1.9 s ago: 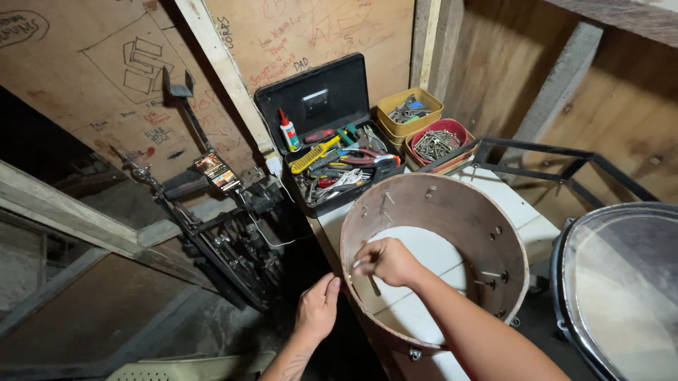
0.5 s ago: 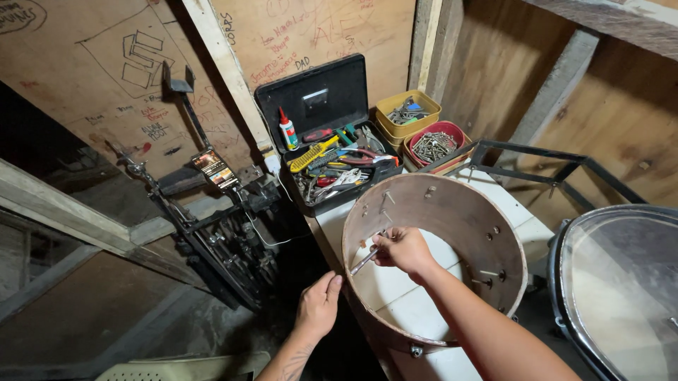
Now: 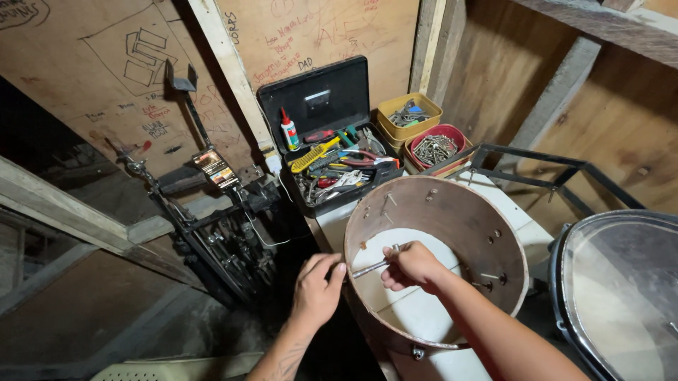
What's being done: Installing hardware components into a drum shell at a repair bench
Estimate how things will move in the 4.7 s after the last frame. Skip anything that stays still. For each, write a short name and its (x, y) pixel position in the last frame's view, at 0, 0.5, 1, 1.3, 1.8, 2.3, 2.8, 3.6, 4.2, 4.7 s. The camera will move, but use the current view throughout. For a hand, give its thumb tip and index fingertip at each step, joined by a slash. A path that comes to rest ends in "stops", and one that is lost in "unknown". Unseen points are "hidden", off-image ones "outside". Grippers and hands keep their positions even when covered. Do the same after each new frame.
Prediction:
L-shaped metal socket wrench: (376, 266) (391, 265) (390, 264) (389, 267) (390, 265) (388, 266) (388, 272) (389, 270) (386, 273) (388, 266)
left hand: (342, 266)/(340, 256) (379, 276)/(379, 273) (373, 274)/(373, 275) (374, 275)/(373, 273) (376, 273)/(374, 275) (369, 273)/(370, 266) stops
right hand: (384, 248)/(384, 268) (386, 262)/(386, 271) (398, 243)/(400, 277) (397, 273)/(405, 273) (396, 255)/(399, 274) (392, 246)/(394, 266) (392, 258)/(394, 275) (398, 252)/(400, 288) (392, 284)/(391, 286) (394, 252)/(399, 266)

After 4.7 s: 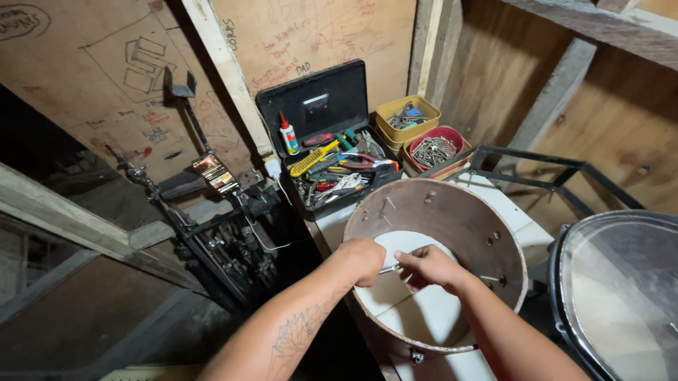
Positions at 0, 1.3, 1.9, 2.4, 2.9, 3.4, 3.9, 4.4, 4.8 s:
left hand: (366, 275)/(368, 269) (364, 277)/(367, 270) (366, 275)/(368, 269) (366, 282)/(369, 270) (366, 281)/(367, 268) (372, 289)/(368, 274) (362, 289)/(368, 271) (367, 274)/(370, 271) (361, 283)/(366, 275)
right hand: (393, 255)/(399, 270) (394, 270)/(393, 286) (388, 269)/(388, 268) (385, 268)/(391, 269) (391, 261)/(393, 272) (394, 279)/(390, 273) (393, 259)/(393, 273) (390, 279)/(386, 267) (387, 277)/(386, 277)

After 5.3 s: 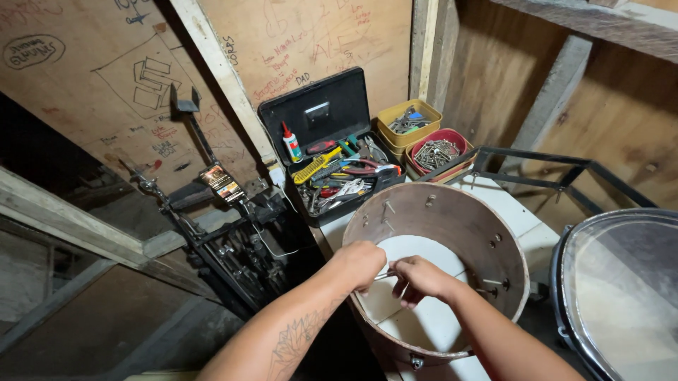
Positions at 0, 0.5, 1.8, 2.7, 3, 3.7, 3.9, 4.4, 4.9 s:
right hand: (389, 268)/(388, 283) (391, 285)/(387, 280) (396, 279)/(395, 291) (391, 270)/(393, 285) (397, 275)/(392, 279) (393, 279)/(392, 284) (393, 282)/(394, 278) (394, 281)/(393, 293) (388, 278)/(388, 273)

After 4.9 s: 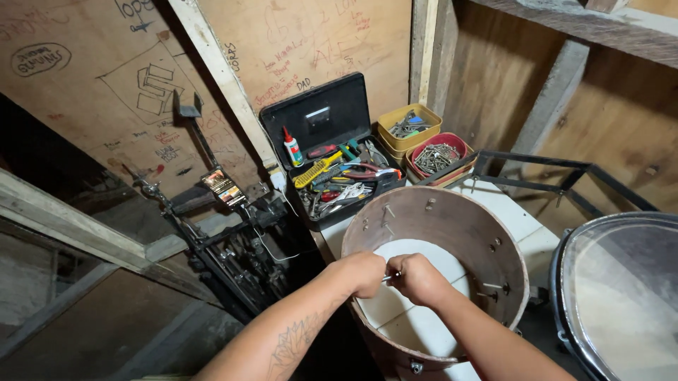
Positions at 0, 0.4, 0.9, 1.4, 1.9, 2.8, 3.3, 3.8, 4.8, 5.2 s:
left hand: (368, 285)/(369, 283) (368, 280)/(372, 281) (367, 283)/(373, 283) (367, 289)/(368, 280) (370, 290)/(375, 281) (370, 299)/(368, 287) (374, 301)/(375, 281) (373, 292)/(373, 286) (376, 291)/(374, 284) (377, 302)/(370, 287)
right hand: (388, 282)/(388, 277) (391, 274)/(391, 284) (387, 285)/(385, 269) (390, 290)/(389, 274) (400, 268)/(395, 276) (394, 283)/(391, 272) (388, 269)/(397, 291) (394, 289)/(391, 278) (394, 288)/(390, 274) (390, 267)/(401, 291)

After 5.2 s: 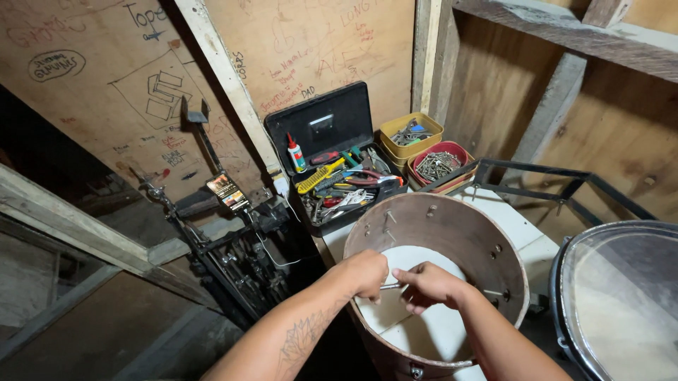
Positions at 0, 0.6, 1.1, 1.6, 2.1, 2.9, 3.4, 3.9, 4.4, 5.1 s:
L-shaped metal socket wrench: (389, 286) (389, 285) (387, 280) (392, 282) (395, 281) (313, 262) (328, 295) stops
left hand: (378, 307)/(371, 292) (378, 298)/(379, 289) (385, 300)/(377, 284) (379, 306)/(375, 288) (392, 296)/(383, 287) (321, 263)/(323, 274) (343, 298)/(341, 286) (343, 302)/(340, 289) (347, 302)/(339, 288) (341, 296)/(343, 294)
right hand: (391, 272)/(401, 296) (390, 297)/(388, 281) (394, 286)/(393, 284) (407, 305)/(402, 290) (393, 324)/(384, 317) (358, 280)/(366, 300) (355, 292)/(360, 295) (359, 291)/(360, 298) (356, 288)/(365, 301) (365, 288)/(359, 291)

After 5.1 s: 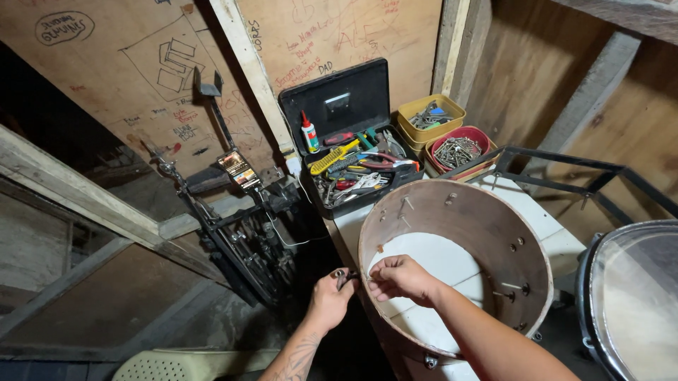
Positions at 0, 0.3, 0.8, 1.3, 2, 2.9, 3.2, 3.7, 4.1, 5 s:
L-shaped metal socket wrench: (340, 278) (340, 278) (341, 278) (338, 279) (336, 283) (340, 285) (342, 284) (341, 284) (341, 285) (339, 264)
left hand: (353, 281)/(355, 279) (352, 280)/(345, 291) (354, 279)/(351, 288) (357, 278)/(359, 280) (353, 281)/(359, 272) (359, 280)/(361, 275) (357, 282)/(356, 293) (356, 286)/(358, 285) (355, 287)/(356, 291) (335, 269)/(339, 255)
right hand: (378, 275)/(371, 277) (374, 279)/(373, 284) (370, 269)/(375, 291) (372, 275)/(373, 284) (369, 267)/(384, 285) (369, 267)/(383, 285) (373, 276)/(381, 281) (377, 275)/(373, 285) (376, 277)/(376, 287) (380, 246)/(386, 272)

